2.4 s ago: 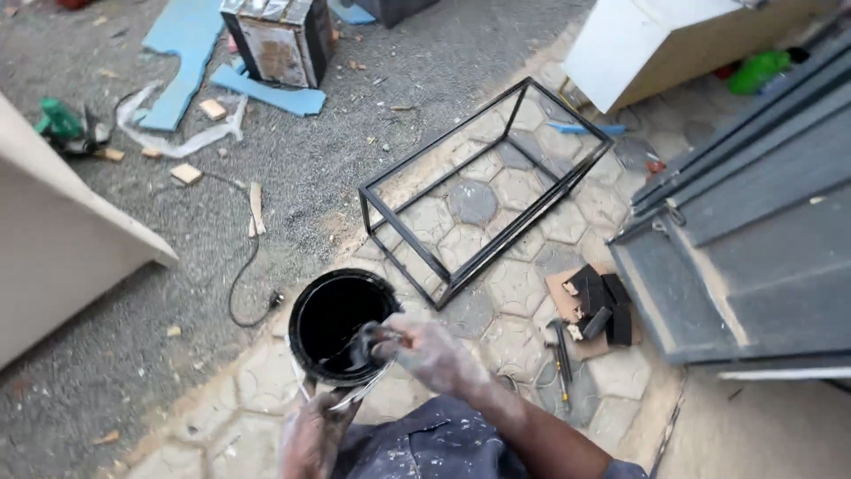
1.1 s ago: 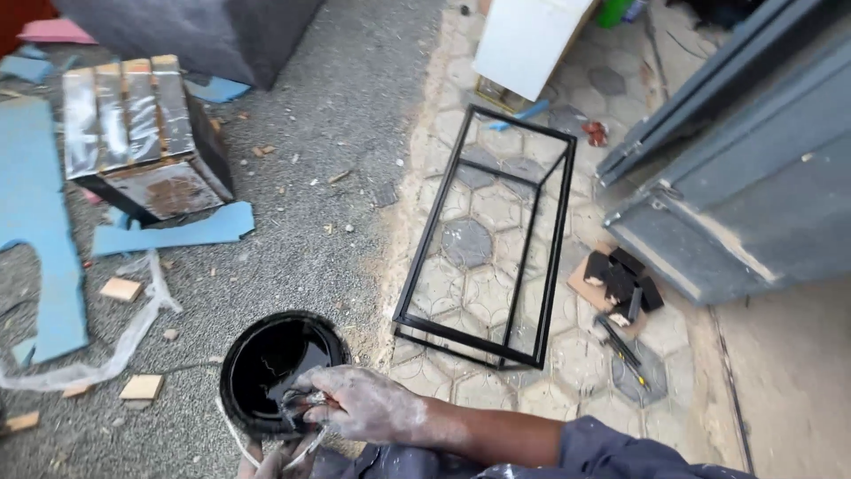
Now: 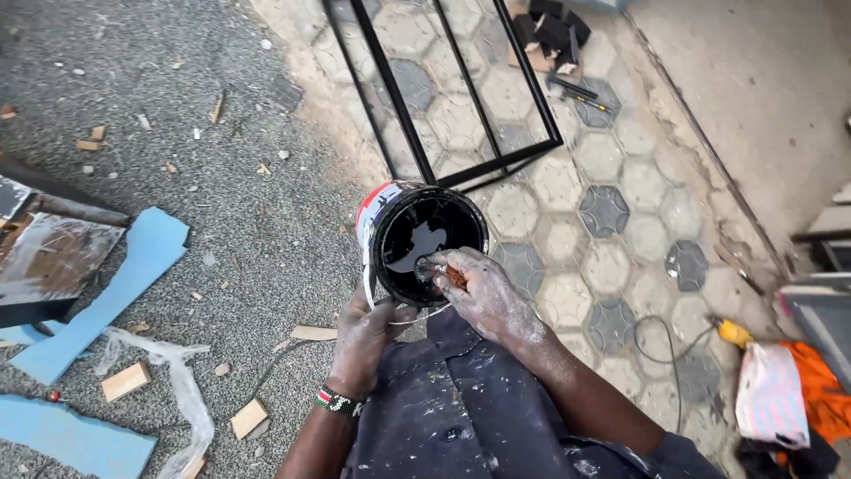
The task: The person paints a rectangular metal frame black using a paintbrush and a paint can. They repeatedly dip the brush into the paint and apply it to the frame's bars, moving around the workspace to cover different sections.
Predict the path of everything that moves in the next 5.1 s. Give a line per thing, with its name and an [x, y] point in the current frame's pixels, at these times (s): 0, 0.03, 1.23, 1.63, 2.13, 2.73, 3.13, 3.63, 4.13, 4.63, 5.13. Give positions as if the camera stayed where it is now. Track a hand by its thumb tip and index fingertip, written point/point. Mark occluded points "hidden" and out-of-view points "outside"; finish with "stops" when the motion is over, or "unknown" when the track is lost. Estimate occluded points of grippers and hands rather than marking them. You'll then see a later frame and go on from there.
open can of black paint: [423, 242] [424, 244] [437, 267] [475, 257] [560, 220] [583, 207] [541, 211] [523, 212] [524, 219] [510, 221] [526, 203]
paintbrush with orange-brown handle: [440, 271] [441, 272] [427, 266] [476, 283] [564, 247] [567, 245] [539, 238] [521, 225] [510, 229] [505, 224] [528, 164]
left hand: [400, 309]/[393, 286] [401, 311]/[395, 287] [391, 331]/[394, 308] [439, 319]/[437, 300] [525, 268]/[525, 255] [565, 234]/[567, 224] [521, 231]/[526, 222] [503, 231]/[501, 220] [501, 237]/[501, 224] [485, 238]/[481, 232] [491, 206]/[487, 207]
right hand: [431, 277]/[432, 262] [434, 278]/[432, 262] [427, 274]/[431, 271] [476, 274]/[470, 268] [570, 243]/[565, 241] [571, 240]/[567, 238] [543, 234]/[541, 236] [524, 223]/[522, 224] [514, 227]/[511, 228] [506, 217]/[500, 218] [525, 161]/[529, 154]

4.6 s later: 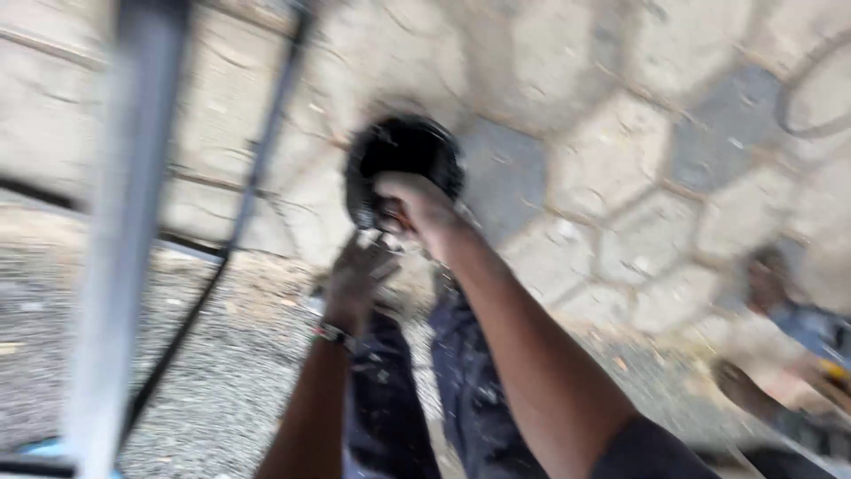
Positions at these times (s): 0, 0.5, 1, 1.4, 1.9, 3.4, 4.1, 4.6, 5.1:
open can of black paint: [403, 162] [403, 190] stops
paintbrush with orange-brown handle: [388, 210] [260, 96] [169, 415] [233, 177] [277, 130] [154, 455] [237, 316] [216, 356] [161, 432]
left hand: [375, 257]/[365, 225] [300, 285]/[303, 261] [305, 392]/[298, 387] [285, 371]/[285, 341] [293, 349]/[283, 314] [281, 391]/[287, 377] [275, 397]/[276, 371] [277, 405]/[257, 381] [289, 421]/[275, 397]
right hand: [377, 198]/[370, 199] [243, 91]/[225, 46] [172, 402]/[161, 415] [218, 177]/[203, 154] [265, 98]/[251, 62] [162, 452]/[163, 444] [238, 324]/[240, 301] [212, 362]/[210, 366] [146, 444]/[126, 438]

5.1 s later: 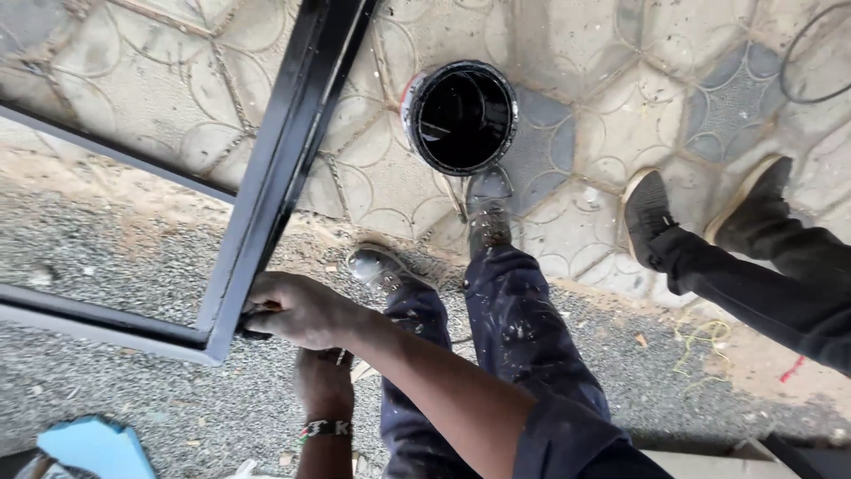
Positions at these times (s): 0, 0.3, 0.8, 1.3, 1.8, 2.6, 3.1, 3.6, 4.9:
paintbrush with orange-brown handle: [255, 321] [266, 337] [377, 200] outside outside outside [320, 102] [139, 417] [149, 332]
left hand: [342, 358]/[328, 335] [335, 369]/[331, 356] [354, 301]/[361, 287] [381, 240]/[394, 225] [434, 189]/[443, 179] [462, 167]/[468, 150] [386, 303]/[392, 281] [356, 360]/[361, 335] [310, 403]/[313, 377]
right hand: [243, 330]/[226, 322] [263, 344]/[252, 333] [381, 201]/[381, 198] outside outside outside [300, 111]/[306, 90] [279, 446]/[163, 406] [169, 350]/[178, 329]

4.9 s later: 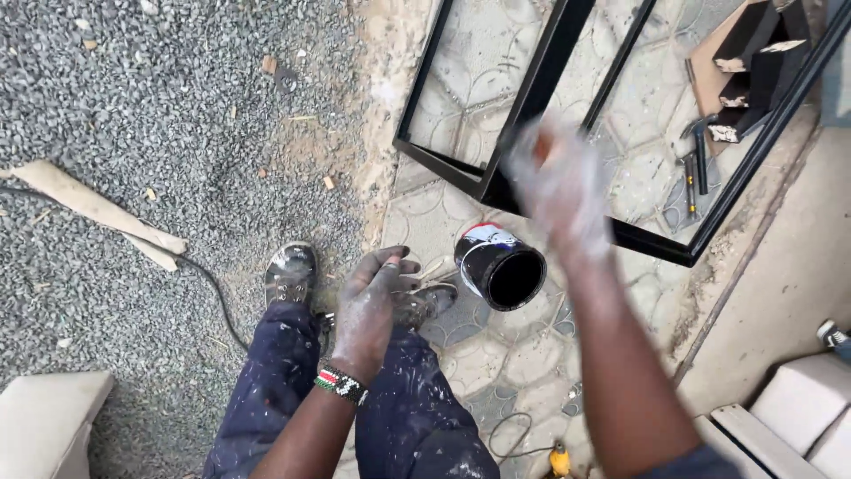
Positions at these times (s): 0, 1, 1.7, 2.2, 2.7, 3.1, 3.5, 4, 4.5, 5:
open can of black paint: [501, 266] [501, 266] [501, 270] [445, 262] [361, 276] [272, 246] [261, 111] outside outside outside
paintbrush with orange-brown handle: [532, 146] [529, 301] [513, 305] [461, 293] [378, 308] [292, 304] [286, 157] outside outside hidden
left hand: [393, 261]/[406, 253] [480, 262]/[468, 251] [471, 294]/[468, 280] [415, 306]/[416, 292] [339, 336]/[341, 325] [240, 334]/[238, 323] [219, 195]/[205, 199] outside outside unknown
right hand: [510, 157]/[511, 157] [531, 307]/[536, 301] [513, 306]/[518, 301] [463, 297]/[466, 284] [379, 304]/[382, 299] [291, 303]/[298, 285] [288, 153]/[288, 137] outside outside unknown

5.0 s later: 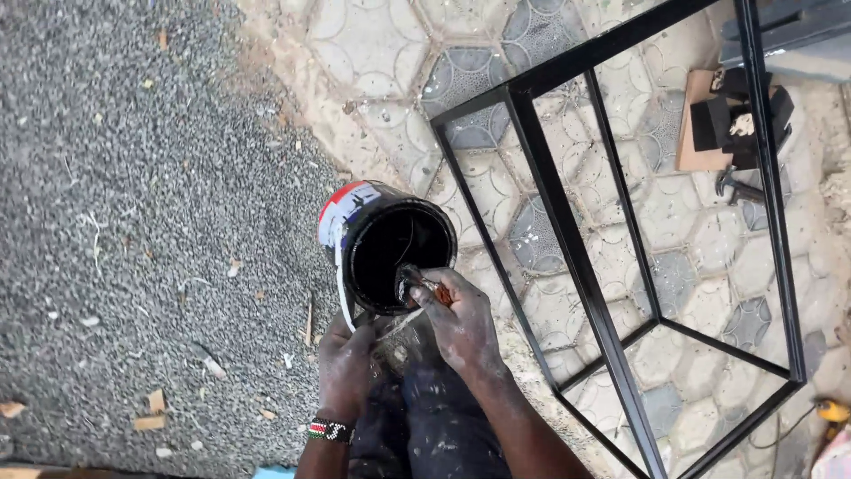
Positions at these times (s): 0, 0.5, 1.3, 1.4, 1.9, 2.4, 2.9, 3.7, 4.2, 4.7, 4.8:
open can of black paint: [390, 249] [386, 94] outside outside [511, 17] stops
paintbrush with orange-brown handle: [422, 289] [406, 129] outside outside [511, 23] hidden hidden [524, 17] [515, 27] [548, 52] [532, 44]
left hand: [374, 328]/[379, 313] [364, 153]/[372, 156] outside outside/[476, 5] outside outside outside outside outside outside outside
right hand: [414, 287]/[418, 276] [398, 121]/[413, 126] outside outside [514, 20]/[510, 32] [477, 58]/[473, 60] [460, 76]/[466, 83] [534, 25]/[530, 23] [525, 33]/[518, 31] [556, 54]/[550, 54] [541, 48]/[535, 48]

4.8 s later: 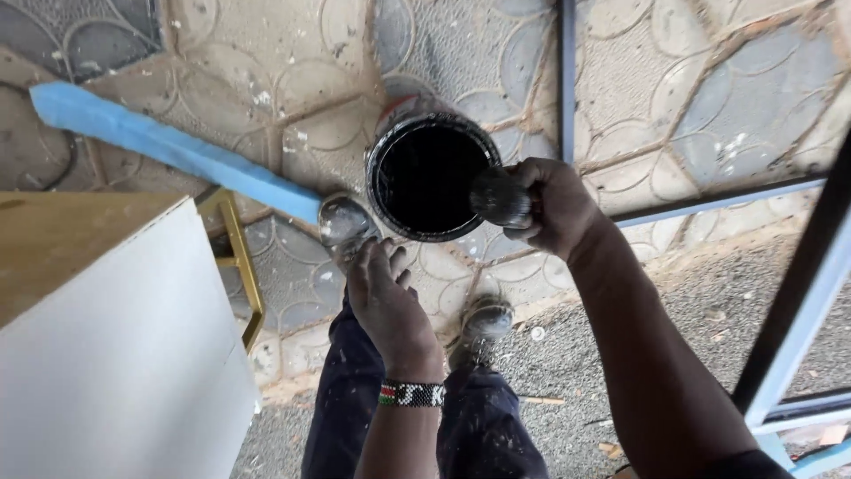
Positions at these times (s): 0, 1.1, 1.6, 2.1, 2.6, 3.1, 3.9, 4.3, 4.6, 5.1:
open can of black paint: [432, 170] [422, 150] outside outside stops
paintbrush with orange-brown handle: [504, 198] [442, 165] outside [539, 42] [566, 5] outside outside outside outside outside
left hand: [378, 244]/[374, 238] [359, 128]/[350, 136] outside outside [545, 67]/[540, 54] [571, 11]/outside outside outside outside outside
right hand: [517, 185]/[509, 186] [456, 164]/[445, 147] outside [547, 41]/[555, 30] [571, 13]/outside outside outside outside outside outside

